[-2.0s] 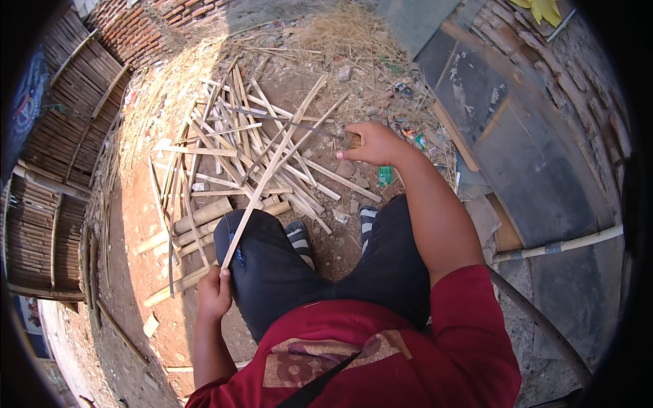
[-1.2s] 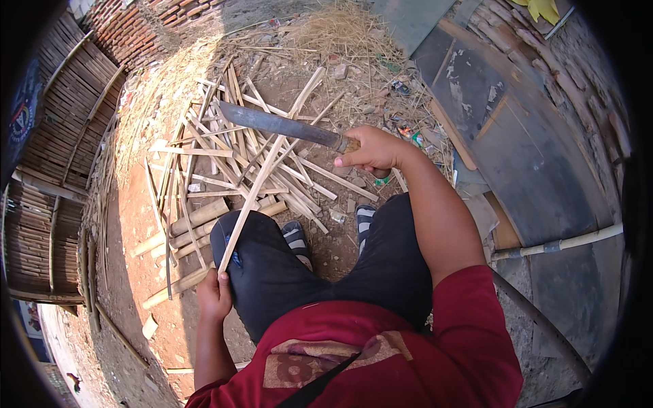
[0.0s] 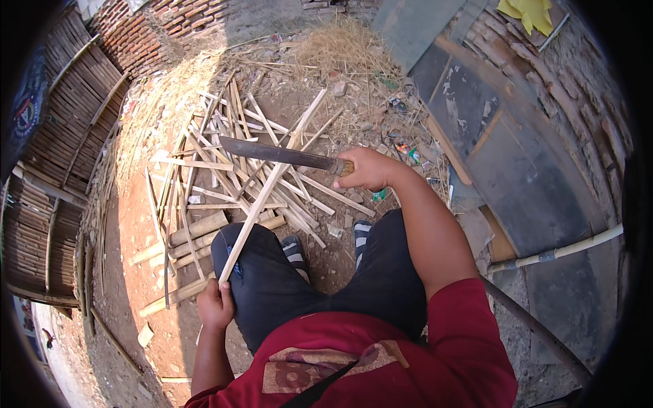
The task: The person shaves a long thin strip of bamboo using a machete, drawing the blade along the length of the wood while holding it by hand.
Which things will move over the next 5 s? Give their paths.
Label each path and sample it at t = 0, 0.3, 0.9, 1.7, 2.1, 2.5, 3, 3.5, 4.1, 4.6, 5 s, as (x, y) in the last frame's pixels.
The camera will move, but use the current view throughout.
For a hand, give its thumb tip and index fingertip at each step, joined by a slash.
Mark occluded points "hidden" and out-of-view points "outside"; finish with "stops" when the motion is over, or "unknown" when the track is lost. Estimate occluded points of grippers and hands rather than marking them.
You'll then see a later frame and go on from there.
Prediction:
machete with wooden handle: (292, 157) (311, 135) (317, 122) (264, 200) (272, 190) (281, 160) (272, 205) (274, 203) (289, 159) (301, 128) (293, 148)
long thin bamboo strip: (269, 185) (266, 186) (266, 181) (265, 184) (263, 188) (264, 190) (266, 193) (270, 195) (277, 200) (267, 197) (267, 196)
right hand: (340, 179)/(336, 163) (343, 173)/(348, 165) (342, 168)/(348, 161) (323, 205)/(321, 183) (328, 191)/(323, 172) (337, 175)/(335, 159) (326, 191)/(317, 177) (331, 190)/(323, 179) (345, 175)/(336, 163) (342, 164)/(339, 150) (341, 169)/(335, 159)

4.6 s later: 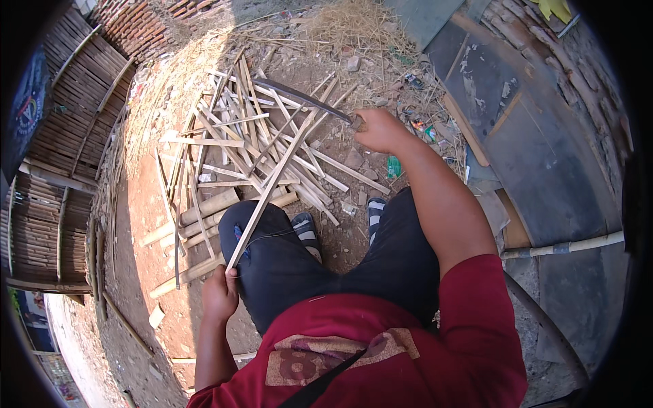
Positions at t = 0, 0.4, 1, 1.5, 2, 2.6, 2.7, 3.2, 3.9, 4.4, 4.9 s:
machete with wooden handle: (312, 101) (304, 121) (330, 82) (278, 193) (280, 178) (292, 137) (325, 81) (317, 89) (305, 105) (311, 111) (308, 126)
long thin bamboo strip: (276, 173) (276, 172) (266, 170) (262, 176) (267, 172) (271, 174) (273, 176) (270, 180) (273, 172) (267, 170) (267, 172)
left hand: (234, 268)/(229, 276) (232, 265)/(227, 279) (228, 277)/(231, 290) (224, 277)/(231, 296) (229, 274)/(229, 287) (232, 272)/(229, 283) (230, 273)/(228, 285) (227, 275)/(227, 291) (233, 273)/(229, 288) (225, 274)/(228, 292) (226, 273)/(230, 290)
right hand: (356, 139)/(352, 125) (355, 144)/(348, 133) (369, 125)/(370, 106) (335, 170)/(327, 158) (337, 165)/(330, 155) (350, 147)/(344, 137) (363, 124)/(359, 110) (359, 129)/(357, 118) (352, 136)/(360, 116) (340, 151)/(344, 143) (349, 157)/(354, 149)

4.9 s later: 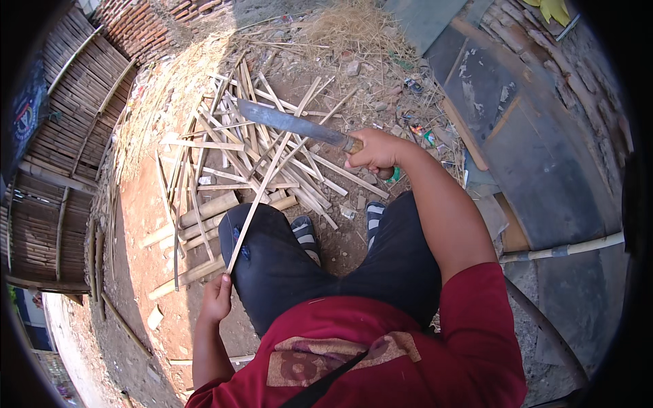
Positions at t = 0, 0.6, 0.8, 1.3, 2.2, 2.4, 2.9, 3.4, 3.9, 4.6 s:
machete with wooden handle: (310, 130) (319, 95) (278, 160) (288, 118) (309, 97) (277, 186) (304, 108) (294, 122) (267, 176) (302, 85)
long thin bamboo strip: (268, 174) (270, 171) (273, 173) (269, 174) (271, 179) (276, 176) (274, 175) (268, 173) (278, 156) (290, 119)
left hand: (226, 274)/(229, 290) (227, 272)/(231, 288) (228, 274)/(229, 289) (230, 274)/(228, 288) (234, 275)/(229, 289) (235, 276)/(227, 289) (236, 273)/(228, 286) (229, 273)/(227, 286) (240, 256)/(231, 272) (253, 226)/(243, 244)
right hand: (350, 161)/(355, 153) (359, 136)/(356, 113) (345, 153)/(339, 133) (344, 142)/(345, 129) (351, 138)/(352, 126) (338, 164)/(333, 149) (350, 144)/(347, 130) (348, 145)/(343, 128) (330, 167)/(327, 154) (341, 135)/(344, 122)

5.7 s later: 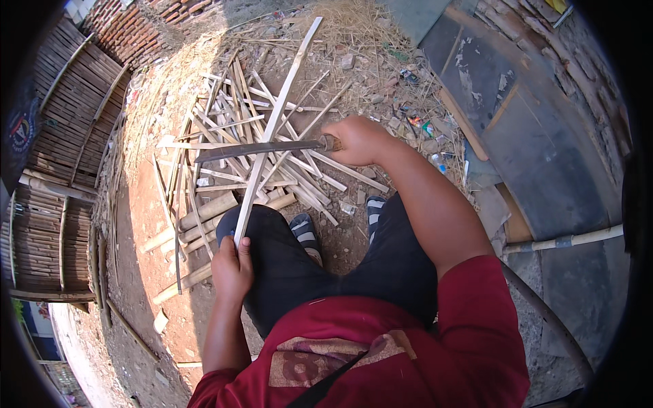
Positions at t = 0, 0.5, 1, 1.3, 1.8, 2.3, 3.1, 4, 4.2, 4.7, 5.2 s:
machete with wooden handle: (272, 146) (260, 151) (261, 196) (282, 105) (265, 163) (270, 192) (260, 148) (266, 178) (327, 58) (320, 63) (303, 85)
long thin bamboo strip: (270, 129) (263, 130) (279, 136) (285, 137) (284, 134) (286, 152) (279, 135) (283, 133) (279, 141) (280, 154) (263, 135)
left hand: (248, 240)/(238, 253) (245, 237)/(236, 250) (247, 239)/(237, 253) (249, 241)/(238, 253) (246, 241)/(235, 255) (240, 262)/(234, 276) (237, 254)/(232, 268) (238, 252)/(235, 268) (228, 264)/(227, 280) (226, 269)/(227, 282) (225, 259)/(218, 266)
right hand: (330, 160)/(327, 149) (322, 156)/(317, 146) (317, 170)/(308, 156) (339, 137)/(335, 120) (330, 159)/(321, 141) (329, 167)/(322, 153) (327, 152)/(326, 137) (330, 159)/(327, 145) (361, 112)/(364, 99) (362, 111)/(363, 93) (363, 121)/(368, 105)

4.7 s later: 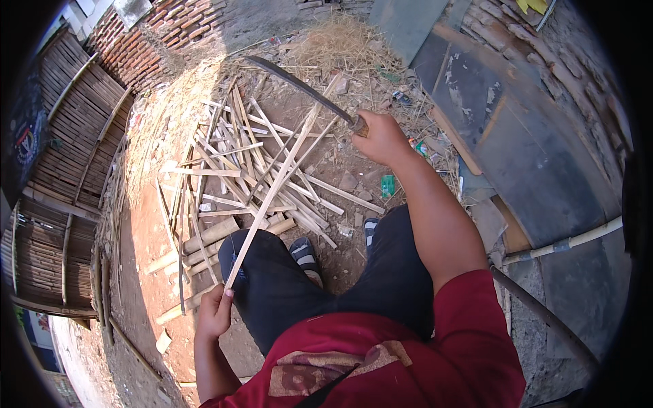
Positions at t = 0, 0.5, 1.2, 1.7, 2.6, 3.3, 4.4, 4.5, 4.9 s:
machete with wooden handle: (312, 93) (297, 115) (288, 136) (263, 182) (266, 217) (278, 157) (270, 174) (265, 193) (257, 222)
long thin bamboo strip: (279, 180) (262, 162) (266, 190) (260, 204) (268, 208) (267, 210) (275, 201) (274, 206) (259, 198)
left hand: (228, 288)/(229, 301) (227, 280)/(220, 285) (234, 298)/(233, 297) (237, 311)/(231, 313) (237, 308)/(232, 316) (235, 309)/(230, 316) (244, 294)/(235, 303) stops
right hand: (353, 137)/(354, 120) (354, 147)/(358, 132) (341, 162)/(338, 148) (314, 191)/(309, 176) (321, 194)/(310, 179) (335, 170)/(332, 155) (326, 193)/(317, 185) (322, 200)/(313, 193) (310, 216)/(301, 205)

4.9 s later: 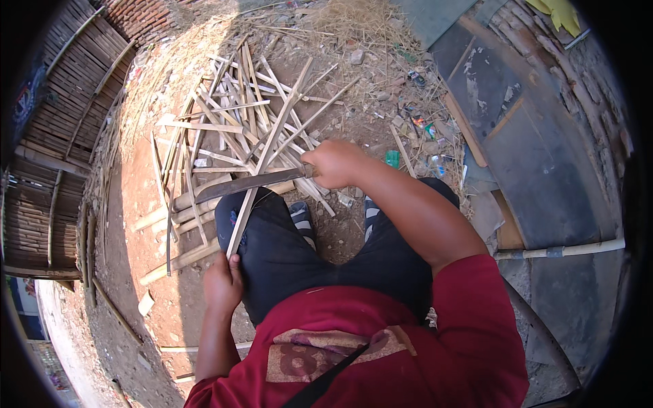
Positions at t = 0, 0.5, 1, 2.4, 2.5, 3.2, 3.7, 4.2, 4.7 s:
machete with wooden handle: (261, 180) (282, 118) (299, 92) (271, 158) (273, 155) (302, 85) (295, 104) (373, 43) (357, 57)
long thin bamboo strip: (266, 154) (281, 126) (293, 126) (283, 103) (290, 101) (285, 142) (282, 153) (286, 157) (289, 146)
left hand: (235, 255)/(229, 262) (243, 230)/(233, 241) (240, 231)/(229, 240) (278, 222)/(262, 221) (273, 231)/(258, 231) (262, 287)/(247, 278) (246, 304)/(233, 293) (243, 303)/(232, 293) (241, 304)/(233, 293)
right hand: (319, 179)/(310, 166) (341, 145)/(333, 131) (353, 128)/(353, 110) (339, 153)/(330, 140) (344, 144)/(337, 131) (359, 124)/(353, 106) (359, 129)/(355, 110) (385, 94)/(382, 88) (376, 122)/(378, 113)

